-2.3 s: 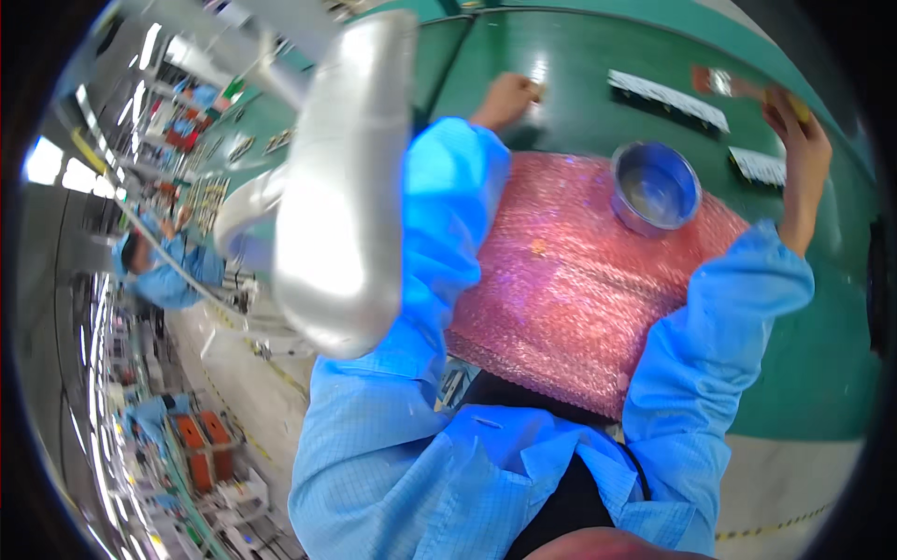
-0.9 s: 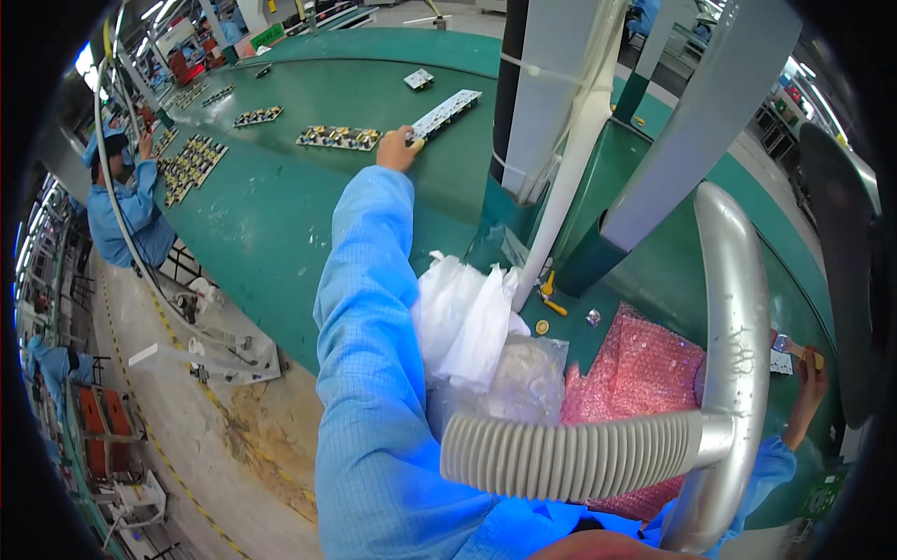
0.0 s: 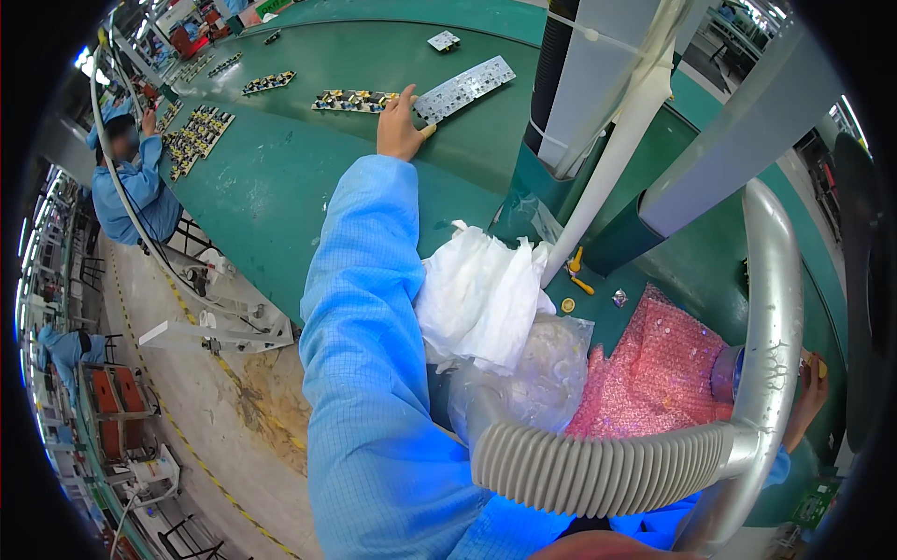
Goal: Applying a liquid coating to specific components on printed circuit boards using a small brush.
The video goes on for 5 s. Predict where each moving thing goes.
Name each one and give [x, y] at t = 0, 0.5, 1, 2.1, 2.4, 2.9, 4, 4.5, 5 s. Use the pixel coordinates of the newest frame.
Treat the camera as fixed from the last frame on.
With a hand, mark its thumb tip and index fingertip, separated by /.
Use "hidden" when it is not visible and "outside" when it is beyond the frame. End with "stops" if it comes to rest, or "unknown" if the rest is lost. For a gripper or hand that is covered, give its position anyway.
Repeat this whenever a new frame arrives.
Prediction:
wooden-handled coating brush: [812, 365] [818, 369] [818, 371] [814, 376] [815, 388] hidden [807, 375] hidden hidden
long populated circuit board: [464, 90] [464, 91] [450, 98] [452, 97] [373, 89] [233, 189] [221, 172] [218, 155] [218, 155]
left hand: [432, 127]/[414, 86] [434, 126]/[412, 88] [403, 107]/[399, 112] [382, 102]/[390, 113] [314, 113]/[329, 117] [211, 220]/[221, 220] [227, 213]/[214, 221] [242, 203]/[226, 200] [261, 189]/[250, 178]
right hand: [816, 363]/[814, 354] [814, 362]/[810, 355] [813, 362]/[809, 357] [807, 362]/[800, 357] [809, 381]/[812, 372] [810, 368]/[809, 359] [808, 371]/[805, 363] [806, 381]/[802, 378] [805, 378]/[800, 376]

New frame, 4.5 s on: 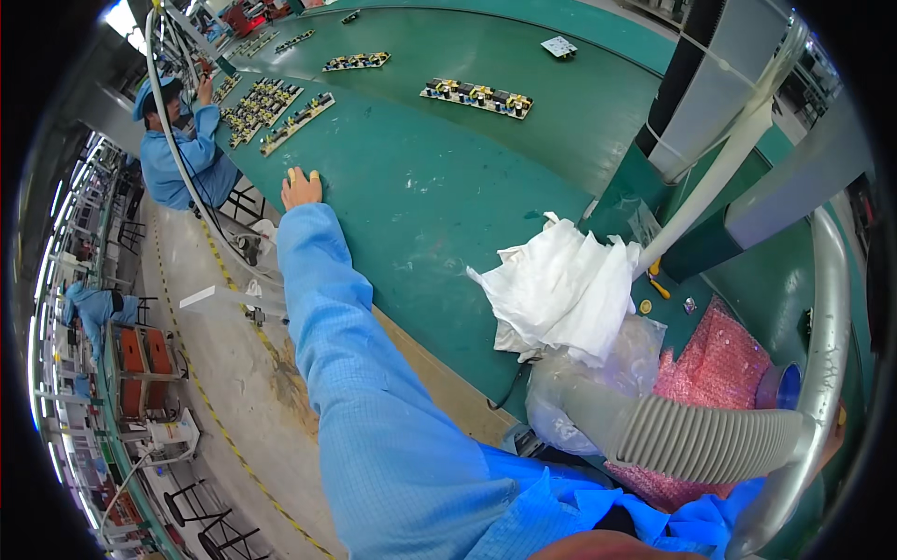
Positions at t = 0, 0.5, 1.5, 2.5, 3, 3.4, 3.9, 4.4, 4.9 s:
long populated circuit board: [476, 97] [476, 97] [492, 100] [517, 150] [384, 524] outside outside [782, 510] [816, 473]
left hand: [310, 173]/[292, 169] [337, 159]/[326, 147] [529, 106]/[494, 91] [487, 138]/[459, 109] [370, 428]/[329, 433] outside/[375, 550] outside/[571, 545] [744, 464]/[749, 448] [769, 400]/[785, 397]
right hand: [837, 406]/[834, 403] [837, 401]/[834, 399] [838, 424]/[837, 414] [842, 388]/[843, 378] [854, 375]/[851, 364] [853, 380]/[851, 370] [850, 386]/[849, 378] stops

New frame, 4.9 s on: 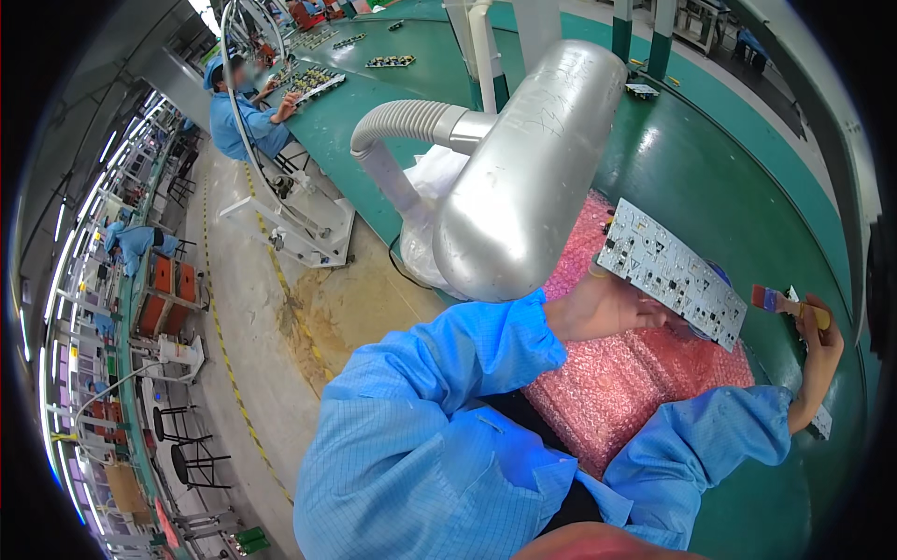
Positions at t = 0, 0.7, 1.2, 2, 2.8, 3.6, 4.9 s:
wooden-handled coating brush: [789, 307] [788, 315] [773, 319] [765, 307] [766, 302] [766, 299] [770, 296]
long populated circuit board: [671, 273] [681, 172] [681, 138] stops
left hand: [620, 244]/[668, 265] [617, 155]/[667, 170] [631, 130]/[668, 138] [639, 127]/[673, 136] [637, 128]/[673, 138] [637, 129]/[669, 132] [644, 125]/[676, 140]
right hand: [812, 309]/[810, 299] [811, 315]/[811, 303] [797, 318]/[796, 306] [787, 303]/[785, 295] [788, 301]/[787, 295] [784, 296]/[785, 287] [791, 295]/[790, 288]

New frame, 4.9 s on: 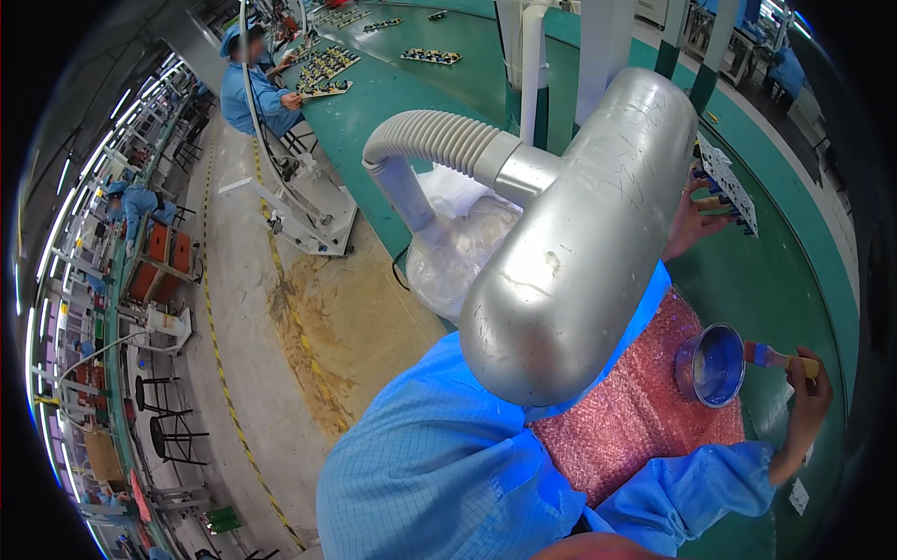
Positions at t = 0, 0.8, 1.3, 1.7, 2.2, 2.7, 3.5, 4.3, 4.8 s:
long populated circuit board: [726, 181] [730, 182] [728, 181] [726, 178] [730, 182] [728, 181] [729, 182] [713, 200] [717, 208]
left hand: [691, 163]/[716, 182] [691, 163]/[716, 180] [691, 163]/[715, 182] [688, 163]/[714, 183] [688, 164]/[713, 179] [676, 159]/[709, 170] [684, 160]/[709, 174] [688, 172]/[704, 198] [680, 177]/[704, 196]
right hand: [802, 364]/[801, 355] [802, 366]/[801, 356] [802, 363]/[801, 354] [801, 363]/[800, 354] [801, 365]/[801, 355] [794, 361]/[794, 350] [791, 357]/[791, 349] [790, 348]/[789, 343] [782, 349]/[782, 344]

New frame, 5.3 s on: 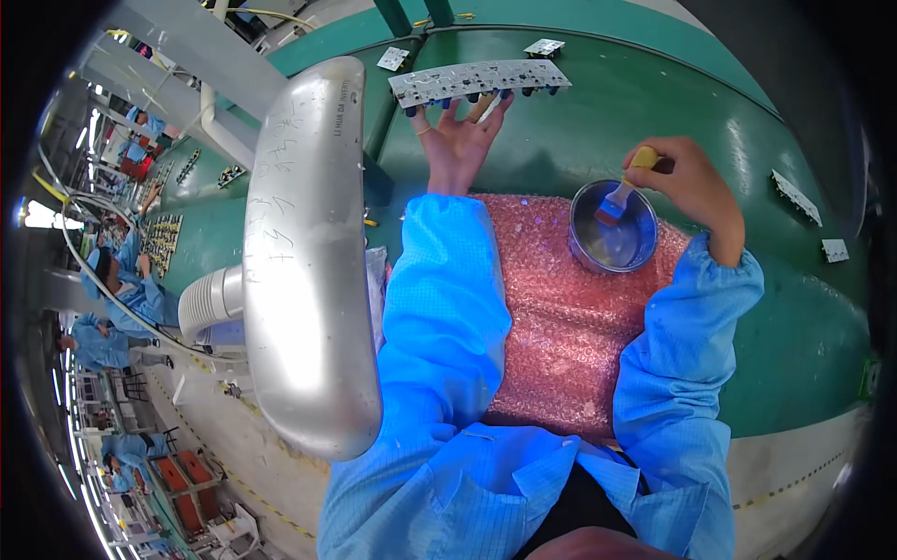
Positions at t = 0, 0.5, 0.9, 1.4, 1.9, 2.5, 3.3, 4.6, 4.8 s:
wooden-handled coating brush: [625, 188] [617, 189] [633, 175] [641, 167] [643, 177] [671, 150] [567, 93] [573, 69] [569, 70]
long populated circuit board: [478, 80] [475, 77] [474, 79] [473, 78] [472, 72] [476, 68] [540, 89] [553, 103] [559, 104]
left hand: [409, 100]/[461, 91] [398, 100]/[459, 81] [398, 101]/[460, 82] [403, 96]/[457, 84] [399, 93]/[456, 77] [400, 88]/[457, 72] [497, 87]/[548, 74] [497, 87]/[548, 83] [504, 84]/[557, 84]
right hand: [634, 174]/[636, 169] [623, 181]/[624, 175] [646, 163]/[644, 158] [653, 159]/[652, 150] [648, 170]/[646, 160] [684, 148]/[682, 138] [624, 84]/[609, 68] [632, 71]/[617, 54] [623, 72]/[610, 55]

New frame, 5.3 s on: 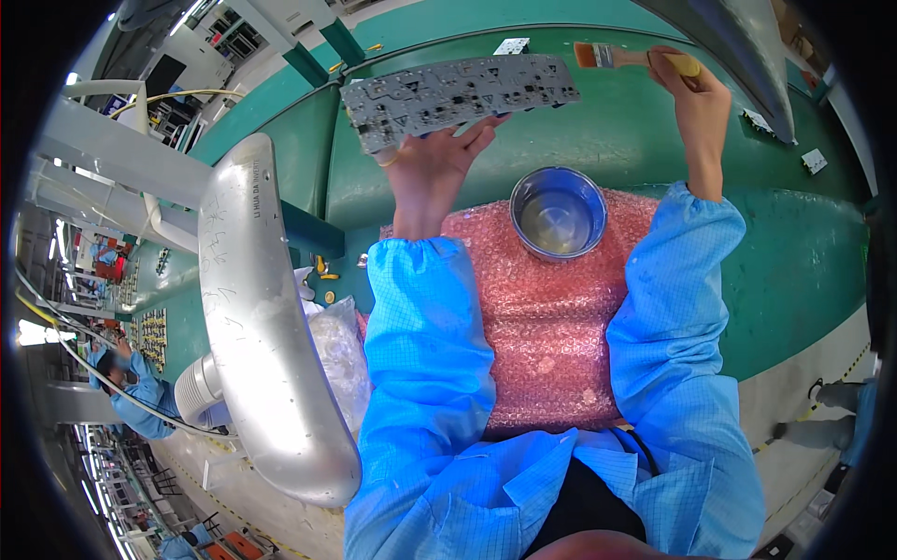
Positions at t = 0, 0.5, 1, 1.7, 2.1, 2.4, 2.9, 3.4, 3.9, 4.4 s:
wooden-handled coating brush: [635, 59] [576, 64] [556, 89] [542, 95] [539, 97] [517, 96] [511, 115] [530, 84] [627, 73] [656, 73]
long populated circuit board: [460, 95] [447, 89] [435, 88] [448, 85] [454, 88] [467, 92] [464, 89] [484, 90] [438, 89] [517, 111]
left hand: [371, 117]/[439, 82] [357, 118]/[426, 84] [362, 114]/[425, 88] [391, 110]/[440, 88] [408, 109]/[445, 90] [432, 107]/[460, 91] [422, 109]/[451, 93] [423, 106]/[461, 82] [347, 119]/[413, 89] [455, 97]/[500, 108]
right hand: [656, 59]/[650, 50] [599, 82]/[590, 62] [578, 93]/[567, 77] [556, 102]/[547, 81] [561, 103]/[547, 81] [552, 103]/[540, 76] [547, 123]/[536, 98] [579, 57]/[561, 46] [646, 69]/[648, 64] [695, 79]/[700, 71]

